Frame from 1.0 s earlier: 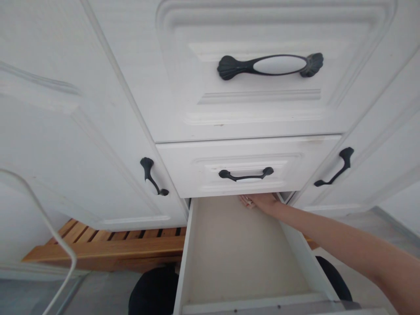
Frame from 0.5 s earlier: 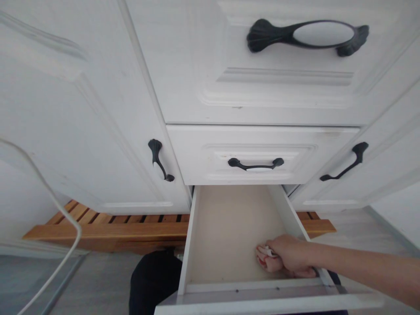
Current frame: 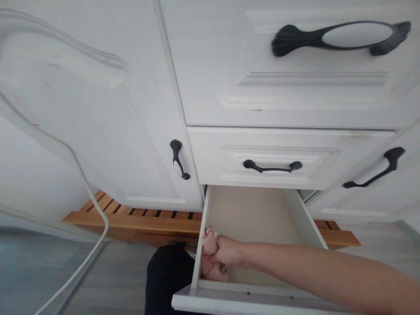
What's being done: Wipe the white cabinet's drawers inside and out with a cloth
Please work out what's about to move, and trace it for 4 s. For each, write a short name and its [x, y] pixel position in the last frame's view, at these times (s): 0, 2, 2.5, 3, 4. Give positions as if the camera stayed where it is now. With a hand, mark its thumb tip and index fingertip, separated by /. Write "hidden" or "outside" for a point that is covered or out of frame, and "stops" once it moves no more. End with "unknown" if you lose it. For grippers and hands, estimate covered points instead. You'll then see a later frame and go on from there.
pink and white cloth: [211, 254] hidden [261, 197] [219, 200] [209, 198]
white drawer with black handle: [259, 249] [255, 203] stops
left hand: [252, 281]/[252, 266] [250, 224]/[255, 215] [241, 283]/[243, 262] [238, 311]/[241, 301] [238, 304]/[240, 296]

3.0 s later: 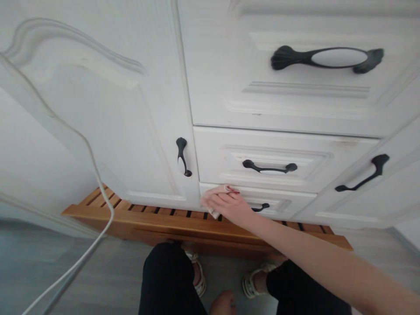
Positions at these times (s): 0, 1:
pink and white cloth: [218, 198] [208, 195]
right hand: [219, 204]/[208, 201] [208, 206]/[196, 199]

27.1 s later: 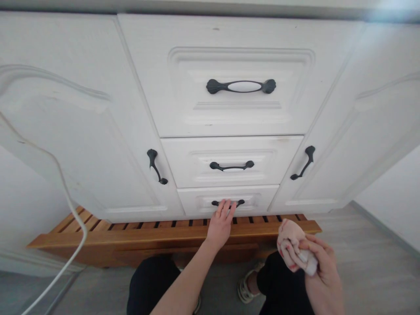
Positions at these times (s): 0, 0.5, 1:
pink and white cloth: [293, 246] [251, 195] [185, 198]
left hand: [225, 219]/[235, 204] [220, 295]/[225, 266] [217, 306]/[220, 294]
right hand: [299, 251]/[300, 247] [246, 201]/[242, 189] [184, 206]/[172, 204]

